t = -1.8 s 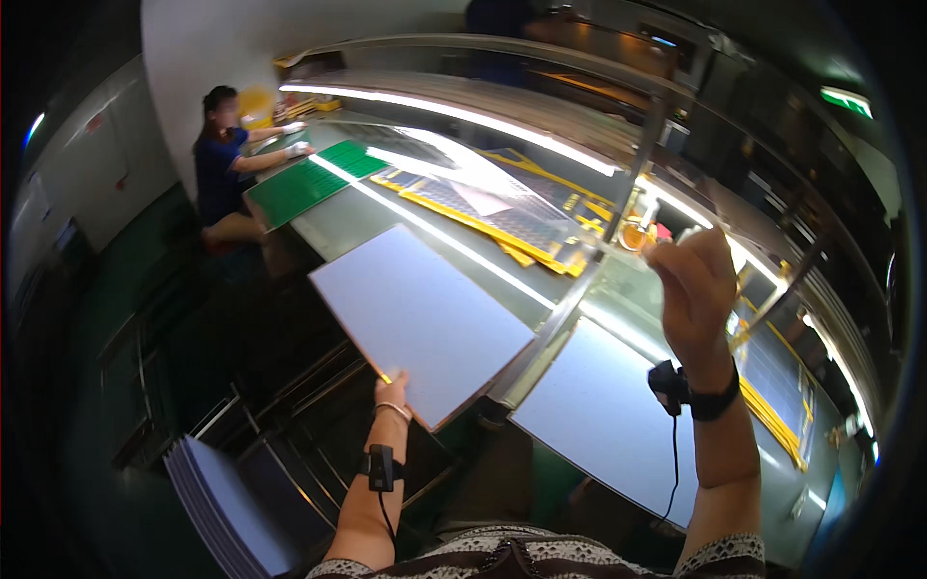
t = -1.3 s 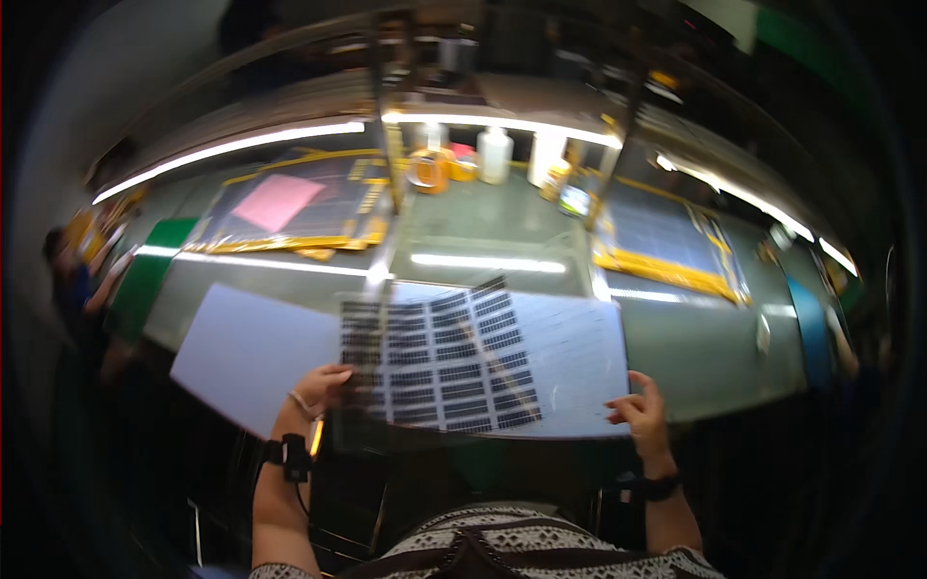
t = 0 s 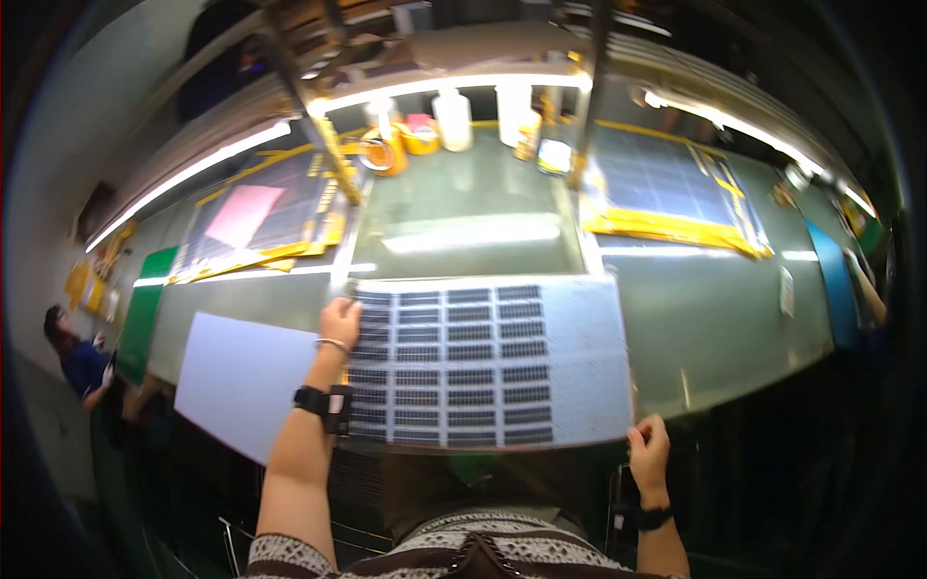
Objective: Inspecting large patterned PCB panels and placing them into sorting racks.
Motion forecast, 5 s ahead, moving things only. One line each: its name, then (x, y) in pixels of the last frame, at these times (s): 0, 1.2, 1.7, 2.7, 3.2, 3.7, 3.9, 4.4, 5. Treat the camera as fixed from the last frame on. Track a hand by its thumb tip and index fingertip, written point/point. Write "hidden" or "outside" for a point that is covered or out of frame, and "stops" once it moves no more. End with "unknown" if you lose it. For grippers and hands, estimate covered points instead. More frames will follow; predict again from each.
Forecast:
pale blue copper-edged PCB panel: (246, 384) (246, 384) (246, 384) (246, 384) (246, 384) (239, 397) (228, 370) (191, 399) (245, 408)
pale blue copper-edged PCB panel: (490, 362) (494, 364) (493, 358) (471, 365) (492, 294) (507, 327) (466, 345) stops
clear film with bold black pattern: (478, 363) (488, 364) (487, 359) (455, 377) hidden hidden hidden hidden hidden
clear film with fine gray pattern: hidden hidden hidden hidden hidden hidden hidden (190, 401) (239, 415)
left hand: (354, 304)/(347, 304) (370, 305)/(366, 284) (381, 305)/(358, 282) (321, 408)/(331, 417) (173, 401)/(175, 406) (248, 435)/(253, 426) (244, 449)/(252, 430) (205, 450)/(220, 401) (250, 456)/(263, 425)
right hand: (631, 430)/(639, 433) (611, 316)/(612, 283) (619, 350)/(622, 316) (637, 395)/(629, 391) (650, 239)/(638, 244) (640, 275)/(637, 270) (438, 344)/(432, 317) (261, 456)/(232, 455) (298, 434)/(302, 436)

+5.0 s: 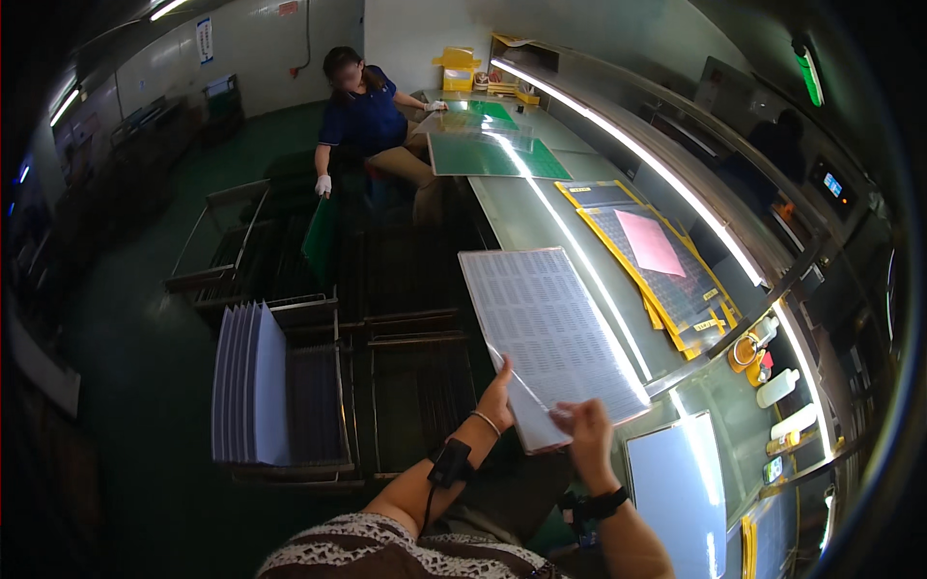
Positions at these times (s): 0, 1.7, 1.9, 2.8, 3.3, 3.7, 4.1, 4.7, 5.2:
pale blue copper-edged PCB panel: (550, 340) (381, 378) (395, 386) (406, 380) (407, 385) hidden hidden hidden hidden
pale blue copper-edged PCB panel: (678, 492) (678, 492) (678, 492) (678, 492) (678, 492) (678, 492) (678, 492) (664, 522) (666, 525)
clear film with fine gray pattern: (550, 340) (690, 466) (677, 490) (688, 500) (685, 499) (666, 506) (684, 512) (674, 524) (672, 526)
left hand: (501, 355)/(529, 357) (381, 420)/(374, 409) (394, 426)/(387, 414) (404, 419)/(401, 403) (410, 413)/(401, 398) (551, 434)/(540, 451) (615, 432)/(610, 437) (614, 424)/(618, 420) (614, 434)/(615, 429)
right hand: (575, 411)/(573, 415) outside/(701, 577) outside outside outside outside outside outside outside

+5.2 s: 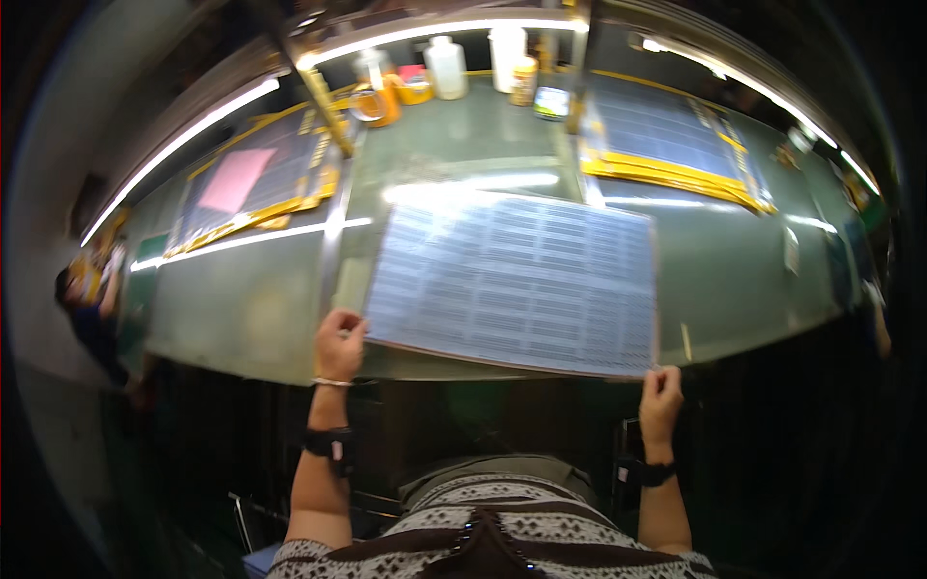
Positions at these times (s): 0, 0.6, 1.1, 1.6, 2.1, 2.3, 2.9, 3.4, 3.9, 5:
pale blue copper-edged PCB panel: (514, 285) (511, 280) (514, 284) (515, 296) (518, 304) (510, 311) (510, 313) outside hidden hidden
clear film with fine gray pattern: (514, 285) (509, 280) (515, 283) (515, 294) (519, 301) (510, 310) (508, 317) outside hidden hidden
left hand: (360, 325)/(353, 324) (366, 329)/(360, 308) (367, 348)/(377, 330) (408, 251)/(393, 227) (410, 234)/(390, 210) (403, 244)/(373, 222) (383, 379)/(424, 376) (345, 322)/(373, 294) (350, 472)/(355, 469) outside
right hand: (652, 372)/(656, 379) (656, 368)/(663, 357) (642, 244)/(636, 220) (643, 247)/(635, 221) (648, 272)/(645, 243) (651, 417)/(650, 391) (646, 393)/(631, 376) (605, 16)/(591, 10) (202, 8)/(200, 17) (320, 351)/(300, 326)

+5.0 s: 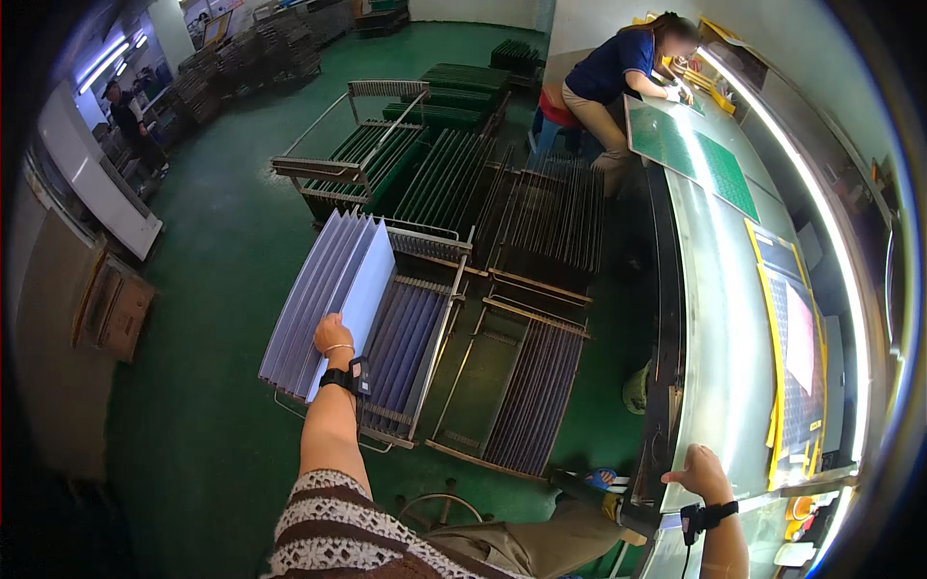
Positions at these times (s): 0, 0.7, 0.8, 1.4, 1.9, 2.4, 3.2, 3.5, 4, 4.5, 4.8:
pale blue copper-edged PCB panel: (362, 304) (455, 247) (633, 299) (743, 493) hidden hidden (661, 578) outside outside outside outside
left hand: (338, 315)/(339, 319) (223, 276)/(228, 284) (295, 262)/(297, 276) (659, 328)/(647, 339) outside unknown
right hand: (664, 484)/(691, 466) (579, 493)/(598, 463) (597, 497)/(639, 449) (650, 562)/(684, 531) outside outside outside outside outside outside outside

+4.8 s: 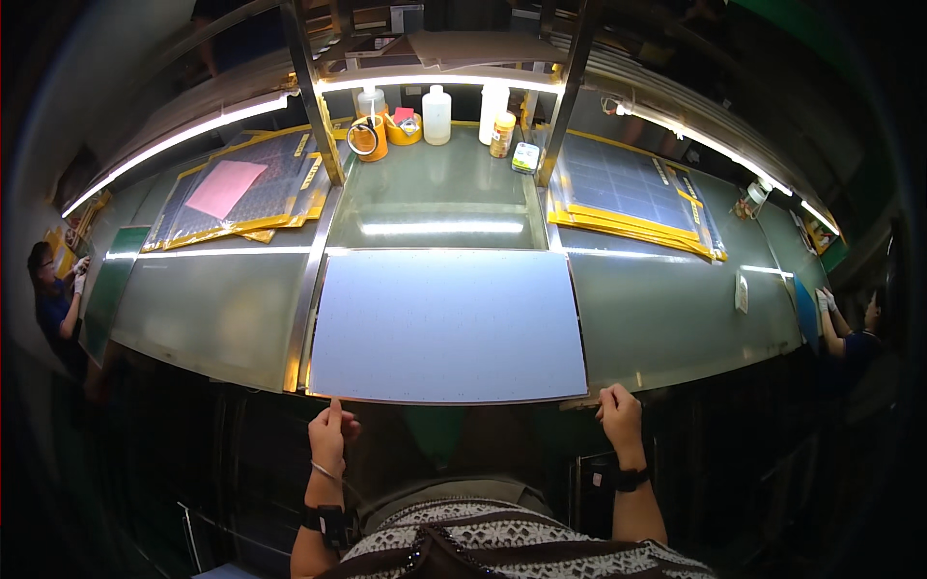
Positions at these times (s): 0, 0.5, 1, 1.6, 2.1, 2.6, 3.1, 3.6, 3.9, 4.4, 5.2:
left hand: (334, 400)/(347, 417) (385, 473)/(354, 444) (356, 530)/(336, 523) outside (358, 572)/(324, 577) outside (338, 577)/outside stops
right hand: (606, 391)/(604, 400) (603, 375)/(622, 353) (585, 371)/(591, 350) (493, 363)/(478, 358) (491, 363)/(486, 359) (491, 364)/(484, 361) (487, 370)/(480, 370) (483, 374)/(475, 368) (485, 375)/(479, 370) (484, 376)/(475, 370) (468, 398)/(458, 389)

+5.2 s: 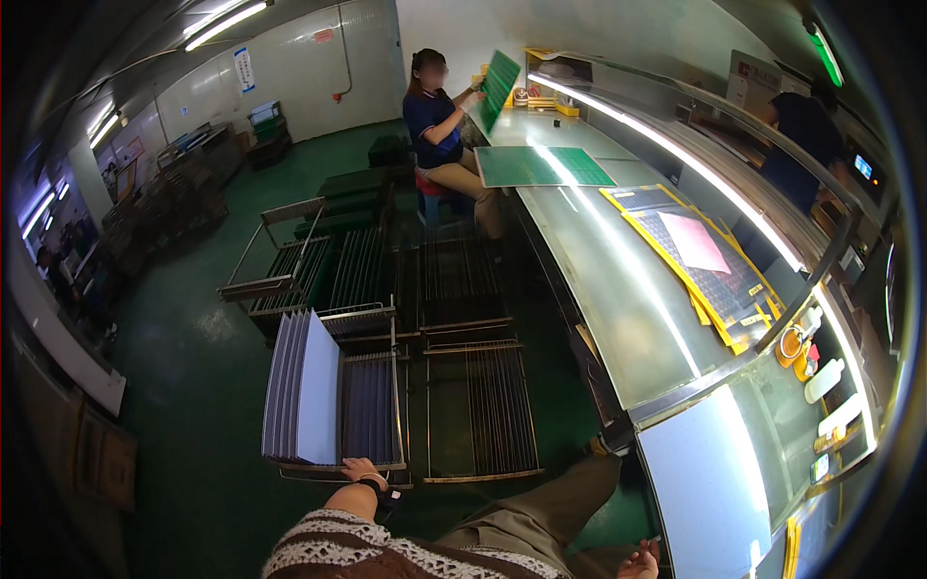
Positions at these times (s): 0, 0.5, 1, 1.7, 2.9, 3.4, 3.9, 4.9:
right hand: (648, 554)/(651, 543) outside/(683, 578) unknown

